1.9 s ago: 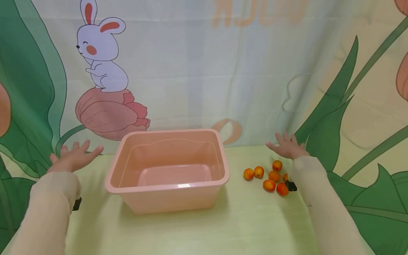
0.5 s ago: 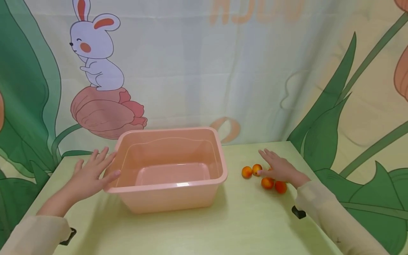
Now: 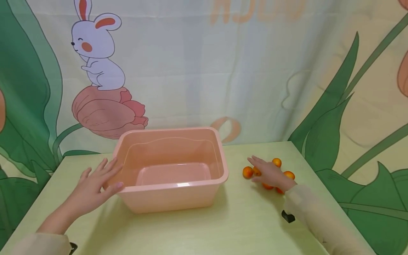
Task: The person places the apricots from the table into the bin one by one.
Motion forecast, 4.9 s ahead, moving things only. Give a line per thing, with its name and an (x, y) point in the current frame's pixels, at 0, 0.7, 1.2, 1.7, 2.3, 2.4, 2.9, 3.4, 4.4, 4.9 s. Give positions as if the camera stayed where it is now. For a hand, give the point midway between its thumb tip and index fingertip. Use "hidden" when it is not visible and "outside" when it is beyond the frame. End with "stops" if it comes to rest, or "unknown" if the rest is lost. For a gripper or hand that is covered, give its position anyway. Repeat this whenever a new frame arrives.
orange apricot: (248, 172) (248, 172) (248, 172) (247, 174) (247, 172) (247, 170) (246, 162) (244, 152) (224, 130) (209, 124)
left hand: (130, 170) (133, 184) stops
right hand: (246, 165) (243, 168) (243, 169) (242, 171) (242, 168) (243, 167) (241, 159) (238, 151) (220, 132) (208, 127)

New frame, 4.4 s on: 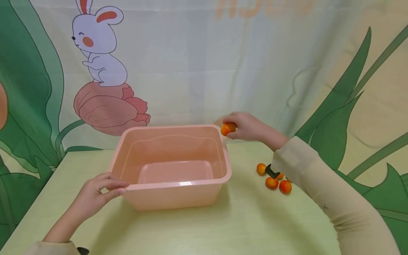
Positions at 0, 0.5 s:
orange apricot: (228, 129) (212, 123)
right hand: (224, 130) (211, 125)

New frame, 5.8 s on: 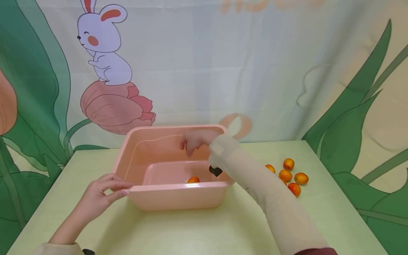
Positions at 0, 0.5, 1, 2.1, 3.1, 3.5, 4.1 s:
right hand: (186, 150) (192, 135) (214, 134) (254, 151) (261, 163) stops

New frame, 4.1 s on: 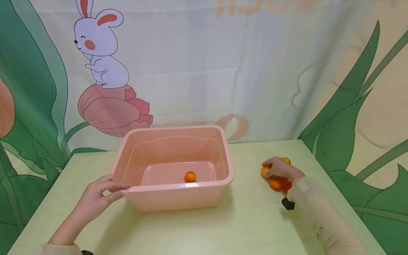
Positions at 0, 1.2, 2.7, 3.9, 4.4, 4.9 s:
yellow-orange apricot: (266, 171) (266, 163) (257, 150) (241, 138) (231, 133) (220, 132)
right hand: (258, 166) (258, 159) (251, 148) (236, 137) (224, 135) (217, 134)

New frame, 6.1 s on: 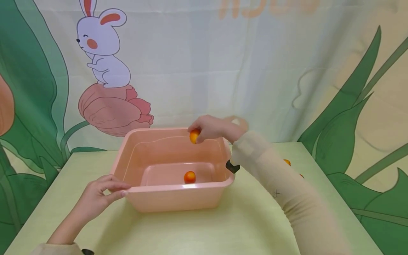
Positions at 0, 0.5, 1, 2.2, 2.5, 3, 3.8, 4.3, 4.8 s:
yellow-orange apricot: (195, 136) (190, 141) (189, 144) (185, 149) (186, 152) (185, 157) (181, 162) (180, 166) (144, 184)
right hand: (194, 136) (189, 140) (188, 142) (185, 148) (189, 151) (190, 156) (181, 161) stops

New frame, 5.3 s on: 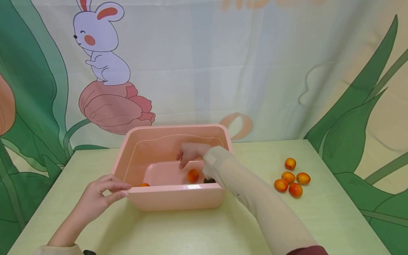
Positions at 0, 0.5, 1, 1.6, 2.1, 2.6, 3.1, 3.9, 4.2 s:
right hand: (181, 161) (179, 154) (190, 143) (213, 136) (234, 143) (248, 154) (258, 163) (269, 173) (270, 175)

